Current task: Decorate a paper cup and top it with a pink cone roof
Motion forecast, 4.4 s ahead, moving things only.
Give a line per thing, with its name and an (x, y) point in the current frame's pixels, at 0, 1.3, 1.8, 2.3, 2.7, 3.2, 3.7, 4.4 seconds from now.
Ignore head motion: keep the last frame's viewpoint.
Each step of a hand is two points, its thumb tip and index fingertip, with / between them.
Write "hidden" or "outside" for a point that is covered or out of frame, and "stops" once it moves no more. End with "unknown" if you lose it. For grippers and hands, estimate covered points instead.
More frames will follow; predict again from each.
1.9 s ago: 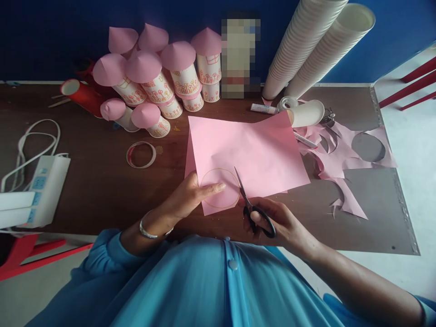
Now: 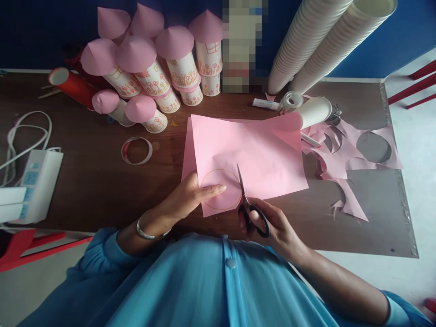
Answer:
black-handled scissors: (247, 205) (248, 207) (248, 209) (249, 209) (249, 209) (257, 214) (256, 206) (250, 201)
pink paper sheet: (248, 159) (252, 161) (253, 162) (255, 163) (255, 164) (254, 157) (257, 162) (259, 165)
left hand: (230, 187)/(235, 169) (231, 187)/(234, 168) (231, 187)/(234, 171) (231, 189)/(234, 175) (231, 188)/(233, 179) (231, 179)/(231, 168) (231, 184)/(236, 169) (232, 190)/(237, 176)
right hand: (249, 210)/(242, 220) (251, 212)/(242, 218) (251, 214)/(245, 223) (252, 216)/(246, 225) (251, 215)/(247, 223) (257, 216)/(250, 228) (257, 211)/(255, 224) (247, 210)/(247, 216)

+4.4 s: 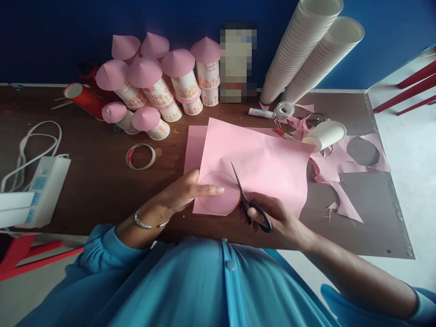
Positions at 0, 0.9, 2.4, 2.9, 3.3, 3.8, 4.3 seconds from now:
left hand: (230, 191)/(235, 178) (231, 191)/(236, 176) (227, 192)/(230, 183) (227, 175)/(223, 185) (226, 176)/(213, 188) (226, 176)/(196, 184) (226, 175)/(206, 183)
right hand: (244, 209)/(245, 217) (249, 206)/(246, 220) (249, 209)/(252, 224) (251, 207)/(253, 223) stops

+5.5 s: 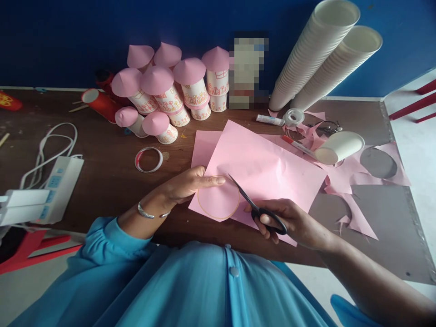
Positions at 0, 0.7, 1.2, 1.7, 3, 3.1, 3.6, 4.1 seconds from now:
black-handled scissors: (256, 210) (257, 210) (260, 198) (259, 198) (255, 188) (254, 188) (256, 189) (257, 190)
left hand: (231, 181)/(228, 187) (230, 185)/(225, 178) (213, 169)/(227, 175) (228, 175)/(223, 172) (227, 174)/(224, 172) (225, 172)/(225, 170) (224, 175)/(223, 168) (226, 173)/(222, 172)
right hand: (257, 216)/(263, 231) (258, 216)/(262, 228) (260, 203)/(252, 210) (258, 203)/(248, 205) (255, 193)/(250, 200) (255, 193)/(250, 200) (256, 192)/(259, 206) (258, 196)/(262, 208)

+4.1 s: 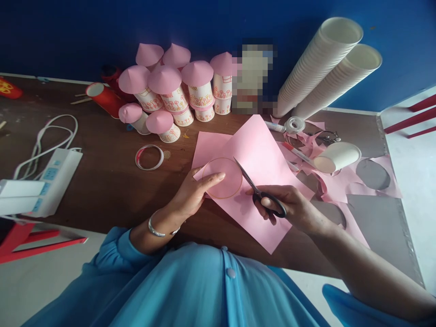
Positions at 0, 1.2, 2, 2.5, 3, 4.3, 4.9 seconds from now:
pink paper sheet: (260, 178) (254, 183) (254, 188) (255, 188) (254, 190) hidden (249, 196)
right hand: (259, 199)/(261, 211) (259, 200)/(246, 198) (253, 194)/(241, 191) (253, 194)/(240, 188) (253, 193)/(240, 189) (253, 194)/(243, 194) (254, 195)/(243, 194)

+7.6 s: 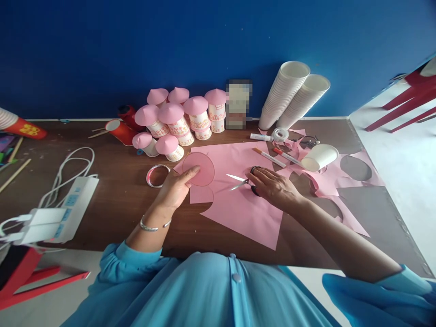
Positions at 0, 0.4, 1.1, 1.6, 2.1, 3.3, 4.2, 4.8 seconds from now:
black-handled scissors: (247, 181) (250, 164) (247, 165) (246, 178) stops
pink paper circle: (198, 169) (214, 165) (222, 162) (223, 164) stops
left hand: (201, 166)/(201, 163) (218, 159)/(217, 162) (227, 158)/(227, 163) (228, 157)/(229, 164) (230, 160)/(227, 164) (230, 162)/(228, 166) (228, 163)/(226, 164) (227, 161)/(225, 162)
right hand: (258, 183)/(245, 175) (242, 171)/(242, 161) (237, 171)/(239, 162) (242, 183)/(237, 177) (241, 185)/(237, 178) (239, 186)/(239, 191) (239, 186)/(238, 188) (239, 186)/(235, 182)

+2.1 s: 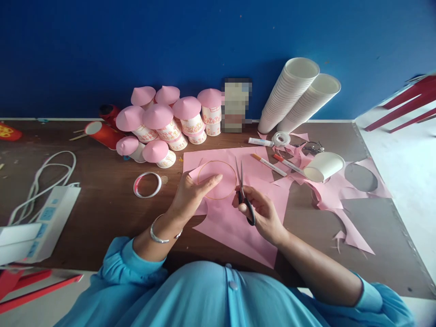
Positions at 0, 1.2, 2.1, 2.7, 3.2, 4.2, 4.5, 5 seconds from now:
pink paper circle: (217, 180) (218, 180) (218, 180) (216, 180) (214, 180) (210, 178) stops
left hand: (225, 175)/(222, 178) (225, 176)/(224, 179) (223, 177)/(221, 177) (222, 175)/(220, 174) (220, 174)/(219, 172) (217, 172)/(217, 168) (217, 172)/(215, 173) (216, 172)/(213, 173)
right hand: (238, 204)/(233, 192) (235, 207)/(236, 208) (236, 205)/(234, 204) (236, 205)/(231, 196) (235, 206)/(230, 197) (234, 208)/(230, 200) stops

